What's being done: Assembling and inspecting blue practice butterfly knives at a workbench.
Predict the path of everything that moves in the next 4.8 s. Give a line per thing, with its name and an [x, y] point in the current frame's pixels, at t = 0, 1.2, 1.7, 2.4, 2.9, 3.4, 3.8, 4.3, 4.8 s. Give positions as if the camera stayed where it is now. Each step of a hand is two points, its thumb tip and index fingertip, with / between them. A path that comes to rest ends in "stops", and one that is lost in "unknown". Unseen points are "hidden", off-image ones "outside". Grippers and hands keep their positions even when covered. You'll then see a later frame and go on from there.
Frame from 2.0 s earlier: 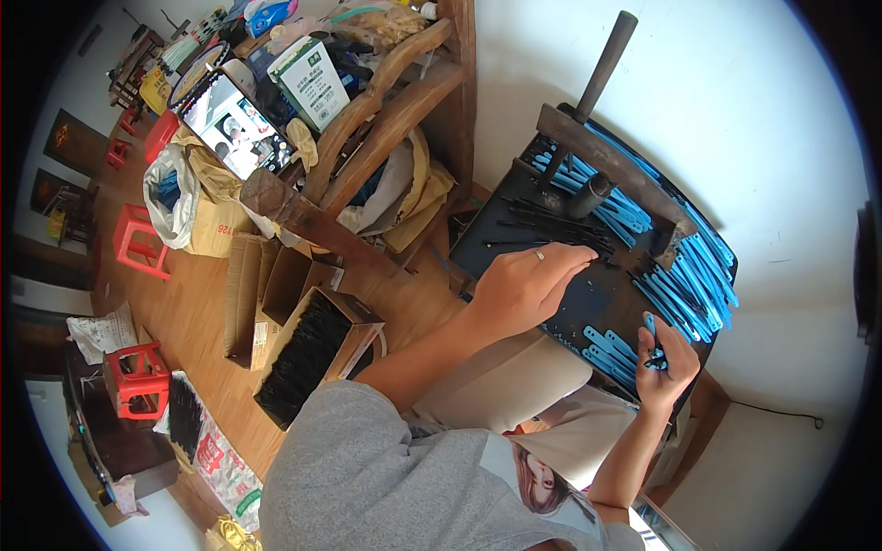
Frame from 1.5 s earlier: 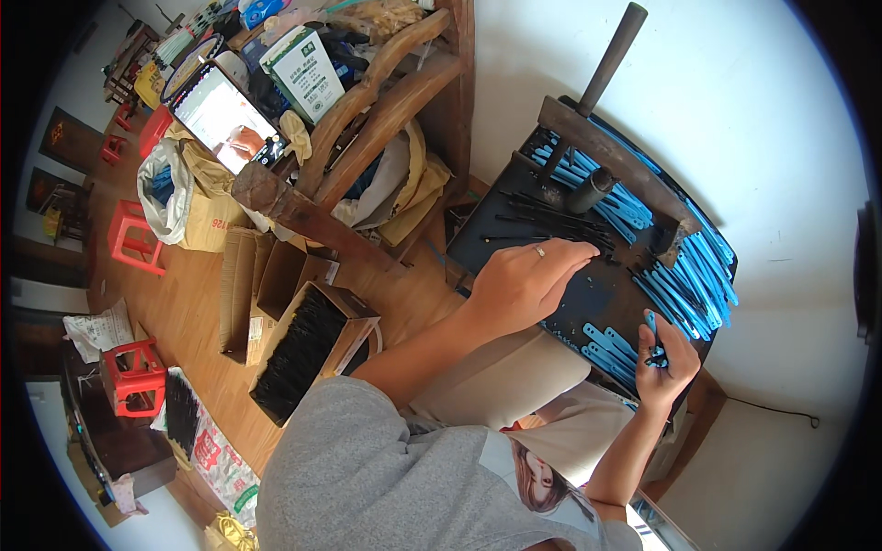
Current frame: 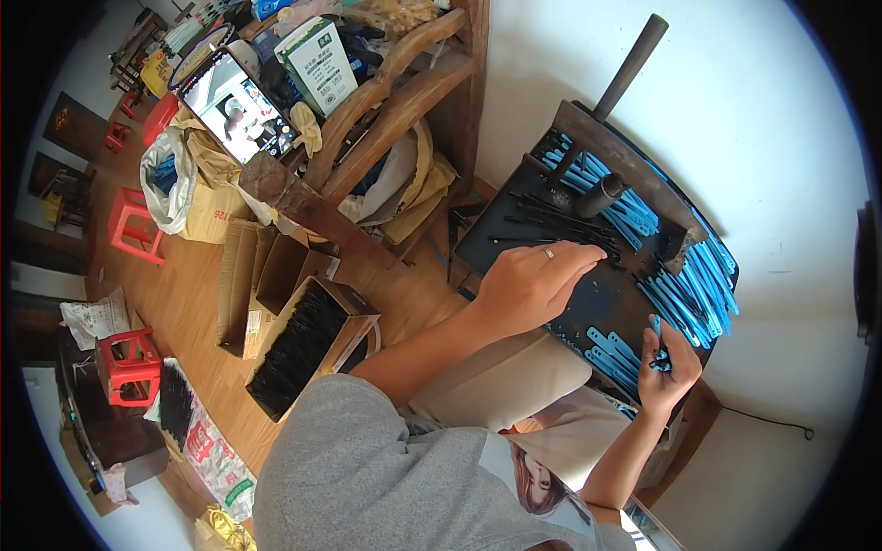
bunch of blue handles with black inserts: [660, 357] [662, 354] [655, 356] [666, 351] [669, 350] [669, 349] [669, 344] [670, 327] [669, 323]
right hand: [650, 331]/[658, 320] [654, 331]/[660, 321] [648, 344]/[658, 319] [661, 341]/[671, 317] [661, 326]/[669, 317] [663, 337]/[671, 316] [661, 325]/[670, 314] [660, 309]/[673, 301] [660, 308]/[672, 300]

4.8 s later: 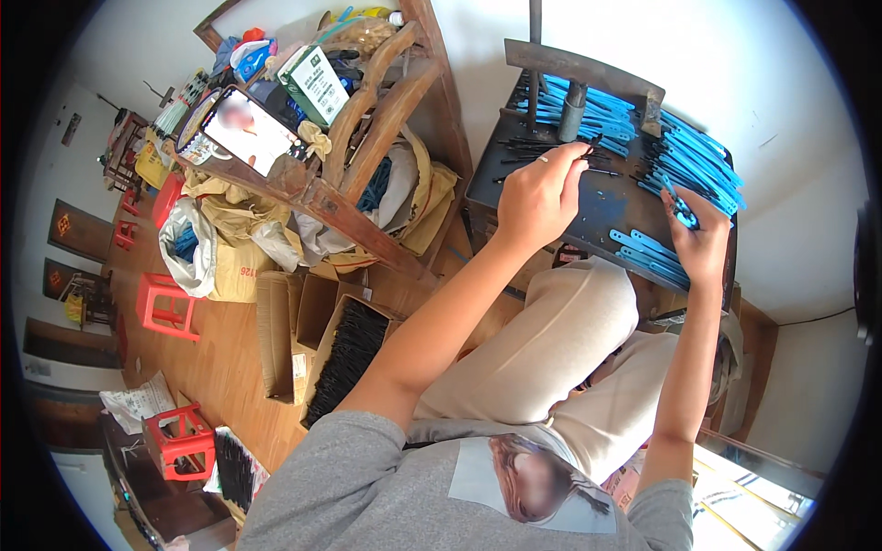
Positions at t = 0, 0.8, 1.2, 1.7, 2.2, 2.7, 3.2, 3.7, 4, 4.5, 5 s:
bunch of blue handles with black inserts: [684, 212] [674, 221] [673, 220] [663, 177] [665, 164] [681, 171] [681, 171] [682, 174] [682, 176] [682, 172] [669, 166]
thin black rod: [591, 149] [593, 148] [620, 130] [620, 138] [625, 139] [641, 142] [639, 141] [640, 142] [641, 143] [638, 140] [627, 136]
left hand: [581, 165]/[582, 149] [580, 161]/[584, 149] [616, 143]/[621, 134] [617, 151]/[623, 144] [622, 151]/[631, 145] [630, 153]/[634, 143] [631, 153]/[635, 146] [627, 152]/[633, 149] [627, 152]/[633, 148] [629, 152]/[636, 145] [618, 149]/[631, 140]
right hand: [669, 202]/[676, 190] [670, 222]/[666, 194] [669, 224]/[663, 196] [660, 185]/[654, 155] [647, 166]/[648, 137] [654, 159]/[657, 144] [652, 158]/[658, 145] [656, 158]/[663, 147] [657, 159]/[663, 147] [658, 158]/[662, 143] [653, 162]/[650, 138]

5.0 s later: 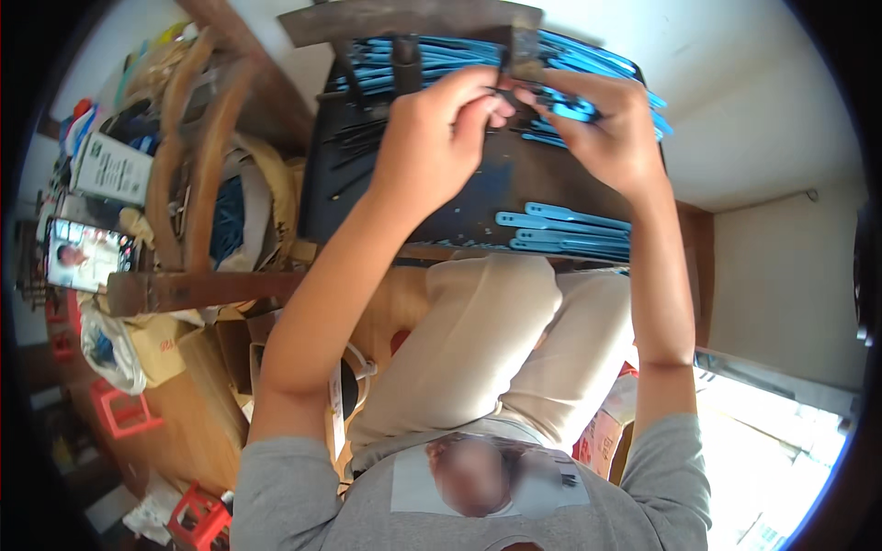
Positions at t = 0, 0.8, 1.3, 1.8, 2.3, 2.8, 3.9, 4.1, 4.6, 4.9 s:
bunch of blue handles with black inserts: [568, 106] [563, 110] [553, 115] [625, 149] [628, 214] [624, 249] [604, 230] [599, 226] [573, 148] [562, 144]
thin black rod: hidden hidden hidden hidden hidden hidden [485, 146] [473, 139] [498, 87] [483, 85]
flat blue handle strip: hidden [575, 215] [575, 215] [575, 215] [575, 215] [571, 211] [566, 197] [561, 194] [541, 106] [528, 101]
left hand: [491, 101]/[507, 84] [489, 102]/[507, 90] [488, 105]/[499, 90] [458, 145]/[466, 132] [447, 139]/[455, 124] [474, 168]/[476, 150] [473, 163]/[471, 148] [460, 156]/[460, 143] [492, 109]/[496, 97] [483, 102]/[496, 91]
right hand: [545, 104]/[535, 75] [547, 119]/[535, 81] [522, 116]/[532, 88] [578, 125]/[597, 135] [621, 215]/[608, 188] [627, 261]/[610, 233] [591, 218]/[573, 176] [584, 217]/[563, 172] [572, 162]/[546, 93] [564, 159]/[534, 91]

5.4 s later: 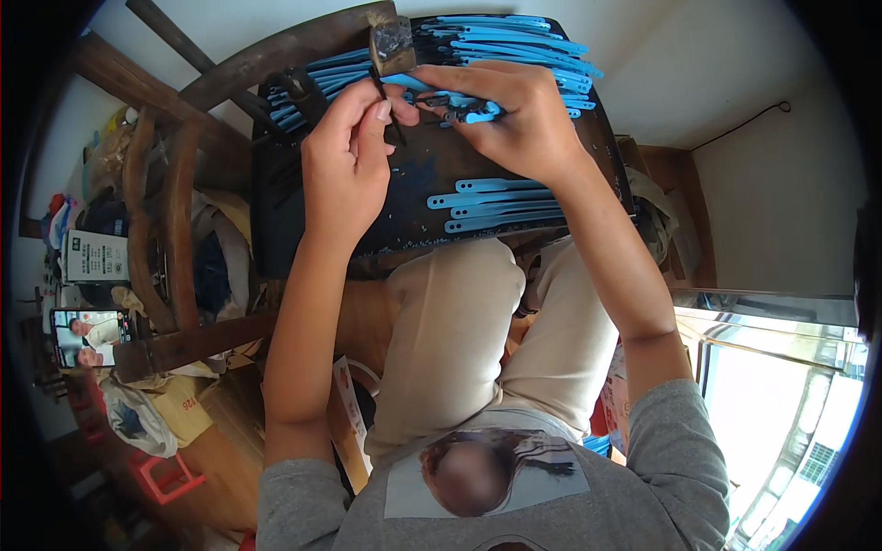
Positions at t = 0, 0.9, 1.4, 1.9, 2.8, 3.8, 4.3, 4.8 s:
bunch of blue handles with black inserts: [466, 109] [501, 96] [500, 97] [497, 101] [482, 104] [478, 98] [501, 125] [572, 152]
thin black rod: [386, 102] [398, 71] [400, 71] [391, 76] [377, 85] [382, 81] hidden hidden
flat blue handle strip: [416, 88] [438, 78] [432, 79] [427, 83] [422, 89] [416, 83] [432, 103] hidden
right hand: [468, 120]/[421, 73] [480, 99]/[445, 58] [456, 91]/[447, 62] [455, 92]/[442, 63] [456, 113]/[427, 78] [445, 105]/[432, 73] [435, 127]/[441, 109] [525, 128]/[526, 124]

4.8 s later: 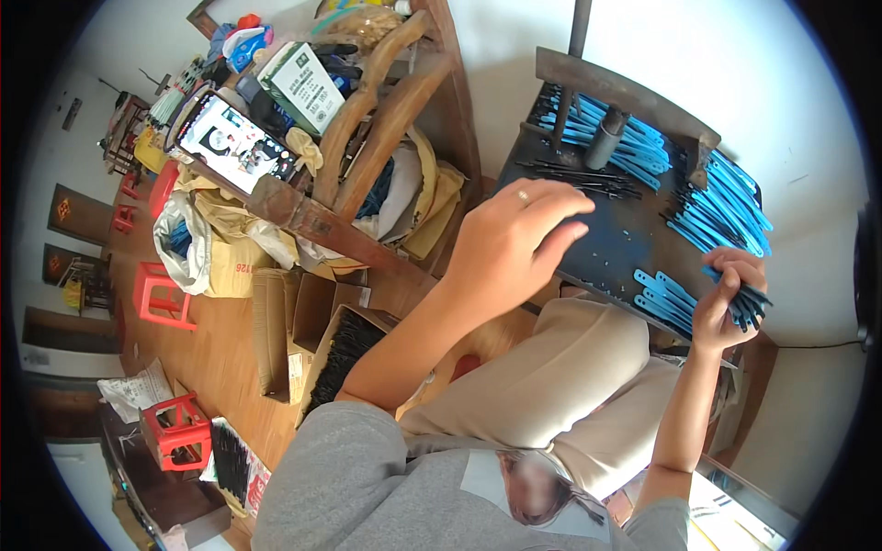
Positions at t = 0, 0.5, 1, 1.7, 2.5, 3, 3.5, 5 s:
bunch of blue handles with black inserts: [744, 302] [742, 294] [731, 271] [732, 266] [744, 315] [715, 309] [712, 309] [721, 324]
thin black rod: [547, 223] [547, 223] [547, 223] [547, 223] [547, 223] [567, 217] [584, 213] [685, 281]
left hand: [571, 228]/[581, 206] [224, 170]/[174, 176] [218, 171]/[234, 150] [233, 161]/[232, 149] [411, 194]/[400, 179] [567, 238]/[579, 209] [559, 218]/[574, 198] [653, 259]/[660, 250]
right hand: [732, 269]/[728, 264] [735, 253]/[734, 248] [716, 234]/[721, 236] [722, 230]/[724, 229] [725, 286]/[730, 271] [702, 314]/[707, 293] [703, 323]/[708, 298] [682, 314]/[689, 283]

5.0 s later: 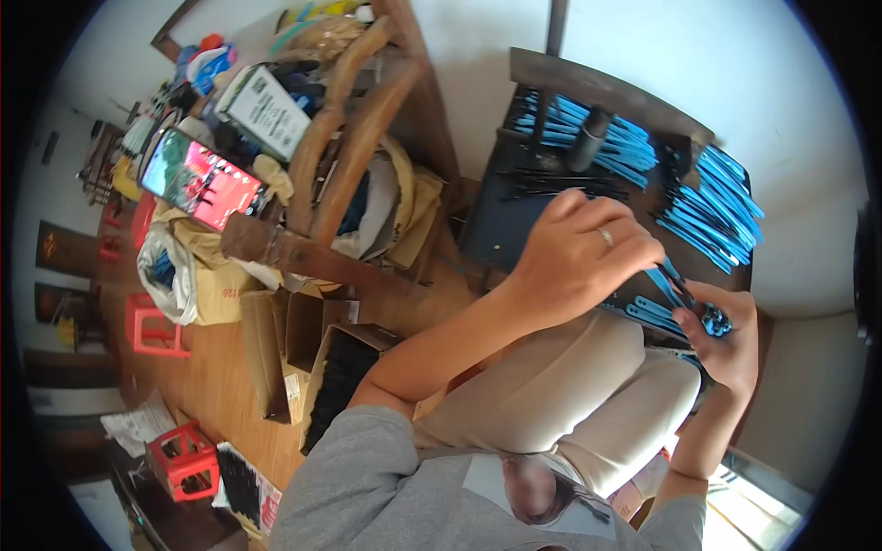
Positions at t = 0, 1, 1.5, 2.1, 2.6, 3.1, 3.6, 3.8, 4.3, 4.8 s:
bunch of blue handles with black inserts: [714, 321] [774, 356] [764, 357] [773, 373] [756, 367] [751, 363] [753, 376] [735, 353] [686, 246] [678, 225]
thin black rod: [675, 285] [693, 260] [684, 268] [641, 228] [641, 237] [643, 234] [639, 230] [634, 211] [631, 179] [636, 172]
flat blue handle strip: [667, 288] [724, 315] [725, 325] [753, 346] [743, 340] [737, 333] [745, 339] [725, 307] [659, 211] [651, 187]
left hand: [640, 263]/[647, 256] [664, 279]/[672, 270] [659, 294]/[668, 280] [628, 242]/[624, 231] [636, 248]/[630, 236] [636, 246]/[630, 234] [635, 246]/[630, 230] [627, 236]/[626, 216] [631, 194]/[631, 186] [639, 190]/[642, 179]
right hand: [673, 314]/[679, 282] [772, 349]/[761, 293] [761, 359]/[742, 303] [782, 355]/[779, 296] [756, 348]/[753, 296] [743, 337]/[738, 294] [744, 347]/[745, 301] [707, 316]/[718, 287] [657, 235]/[665, 205] [655, 212]/[667, 188]

